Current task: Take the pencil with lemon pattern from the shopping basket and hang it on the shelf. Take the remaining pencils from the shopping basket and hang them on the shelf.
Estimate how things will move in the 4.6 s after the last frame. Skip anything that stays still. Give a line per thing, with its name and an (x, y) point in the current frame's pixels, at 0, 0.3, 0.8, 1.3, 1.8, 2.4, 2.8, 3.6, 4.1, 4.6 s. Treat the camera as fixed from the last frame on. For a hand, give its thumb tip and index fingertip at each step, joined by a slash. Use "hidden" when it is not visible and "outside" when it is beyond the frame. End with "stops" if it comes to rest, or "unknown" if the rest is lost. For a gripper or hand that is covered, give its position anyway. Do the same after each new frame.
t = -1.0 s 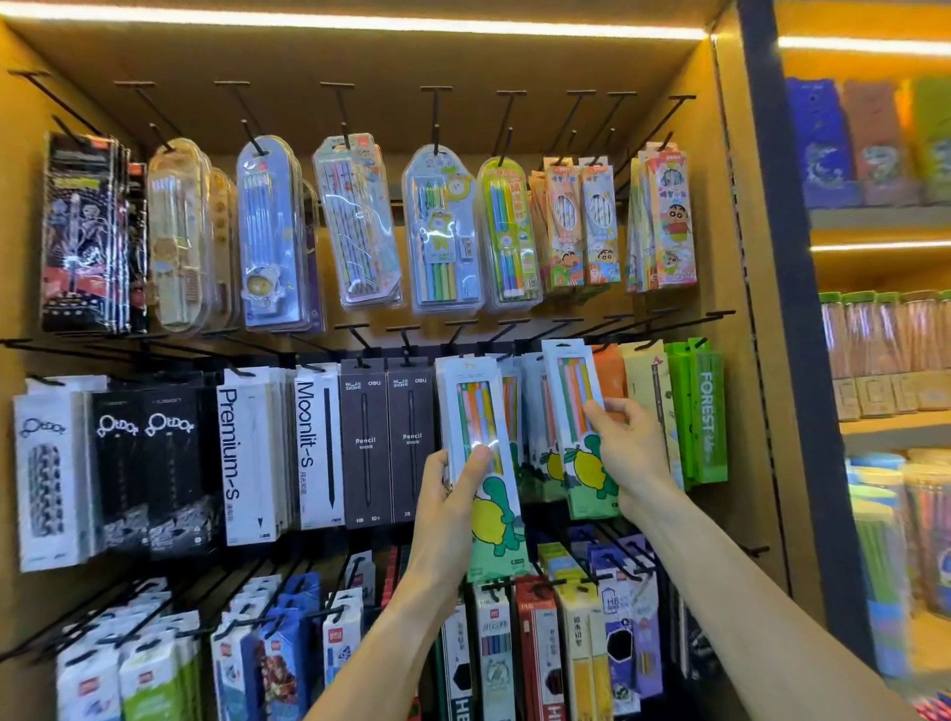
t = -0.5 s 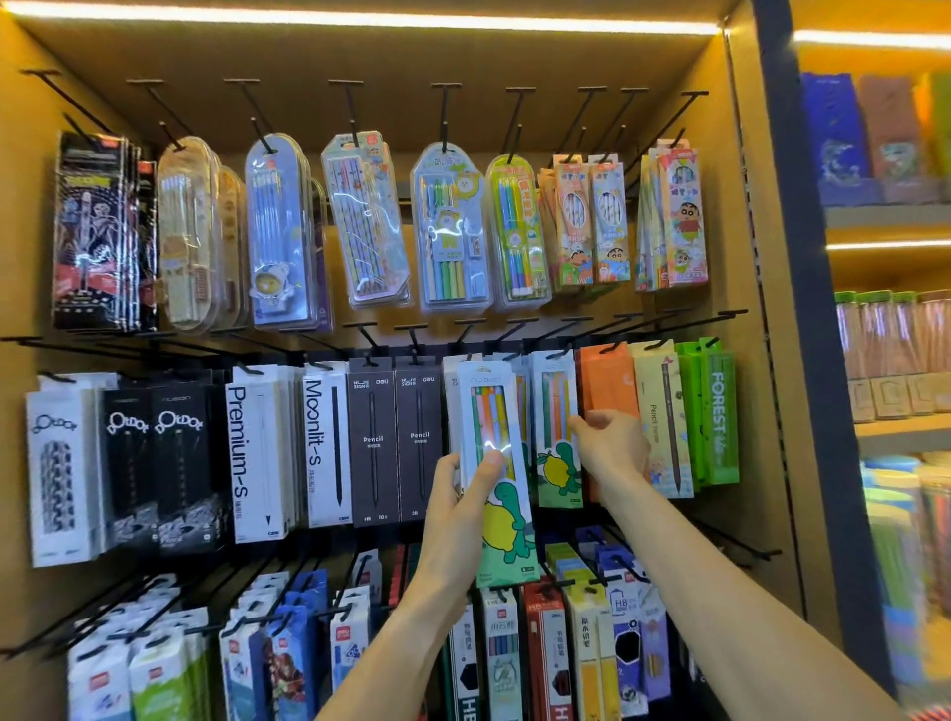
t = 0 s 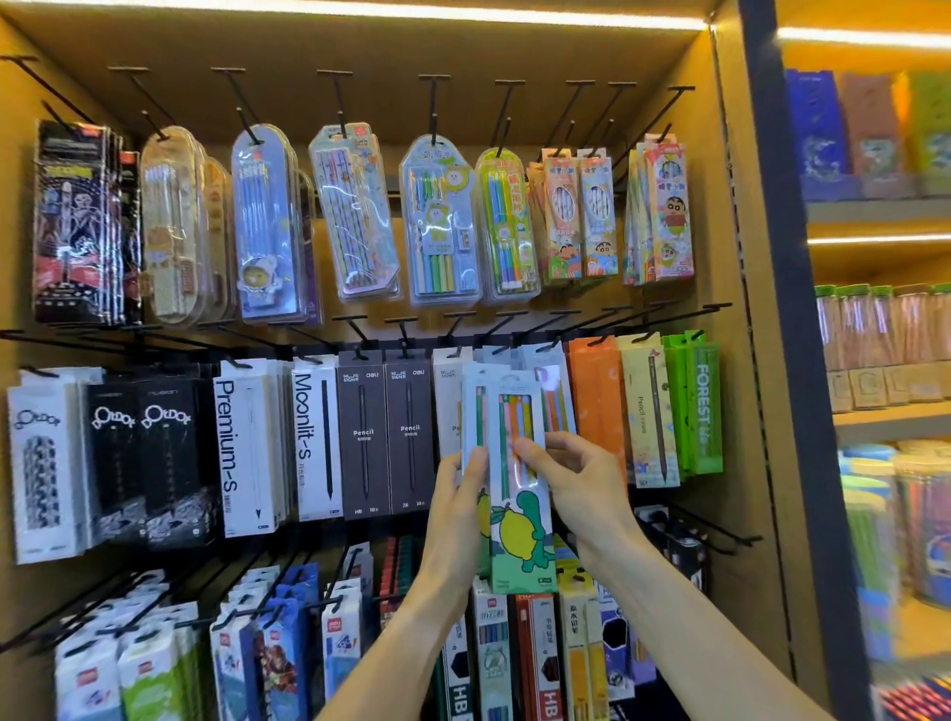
lemon-pattern pencil box: (519, 483) (574, 428) (558, 422) (563, 411) hidden hidden hidden hidden hidden hidden
lemon-pattern pencil box: hidden (484, 462) (491, 458) (526, 472) (575, 419) (560, 403) hidden hidden hidden hidden
lemon-pattern pencil box: hidden hidden hidden hidden (498, 455) (536, 460) (567, 414) (552, 416) (548, 419) (543, 478)
left hand: (486, 449)/(500, 449) (476, 438)/(474, 444) (484, 439)/(486, 444) (526, 447)/(515, 440) (494, 461)/(493, 441) (540, 470)/(536, 449) (575, 433)/(555, 408) (559, 471)/(549, 431) (540, 485)/(524, 439) outside
right hand: (512, 433)/(521, 435) (581, 387)/(580, 392) (556, 386)/(559, 392) (530, 437)/(539, 436) (580, 381)/(583, 384) (563, 406)/(584, 403) (540, 395)/(573, 365) (535, 410)/(560, 383) (533, 440)/(560, 409) outside

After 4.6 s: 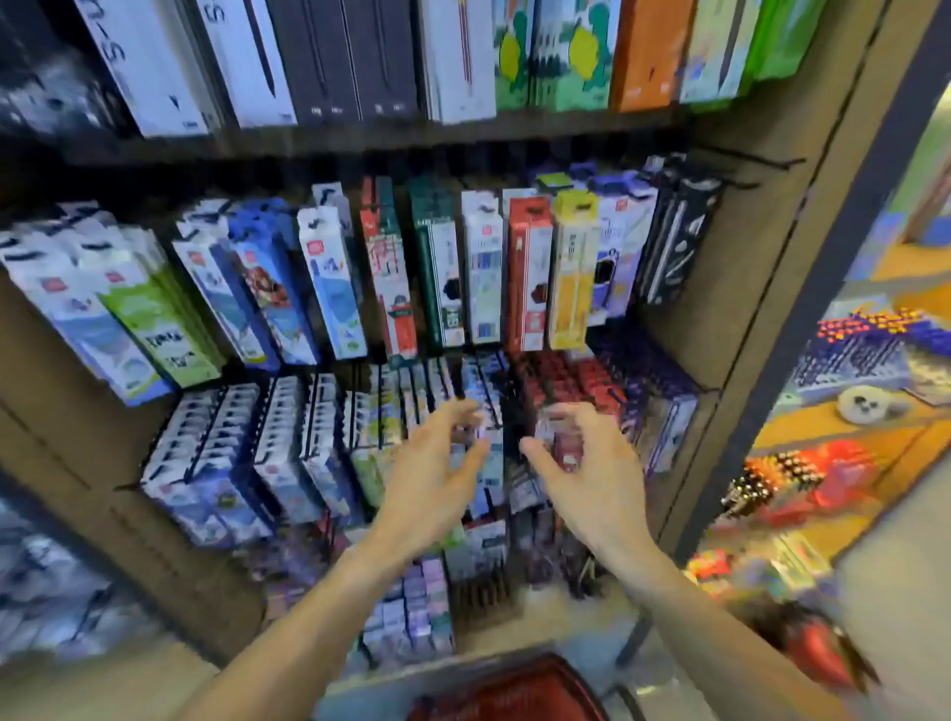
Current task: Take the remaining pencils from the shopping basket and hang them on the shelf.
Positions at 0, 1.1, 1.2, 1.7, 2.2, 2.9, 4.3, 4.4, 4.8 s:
lemon-pattern pencil box: hidden outside outside outside outside (509, 706) outside outside outside
lemon-pattern pencil box: hidden hidden hidden hidden hidden (490, 692) (571, 17) outside outside
left hand: (485, 436)/(481, 398) outside outside outside outside (497, 691)/(499, 689) outside outside outside
right hand: (524, 437)/(546, 408) outside outside outside outside (511, 696)/(513, 705) outside outside outside

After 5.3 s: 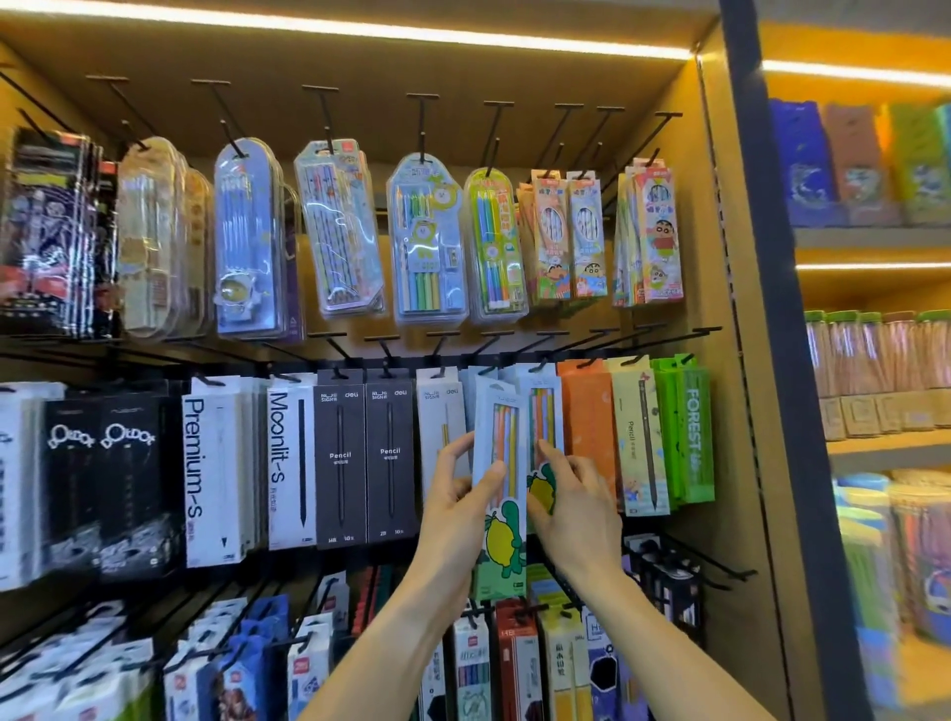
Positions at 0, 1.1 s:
lemon-pattern pencil box: (502, 491) (556, 444)
left hand: (506, 464)/(490, 432) (549, 438)/(536, 390)
right hand: (528, 488)/(544, 440) (543, 462)/(564, 407)

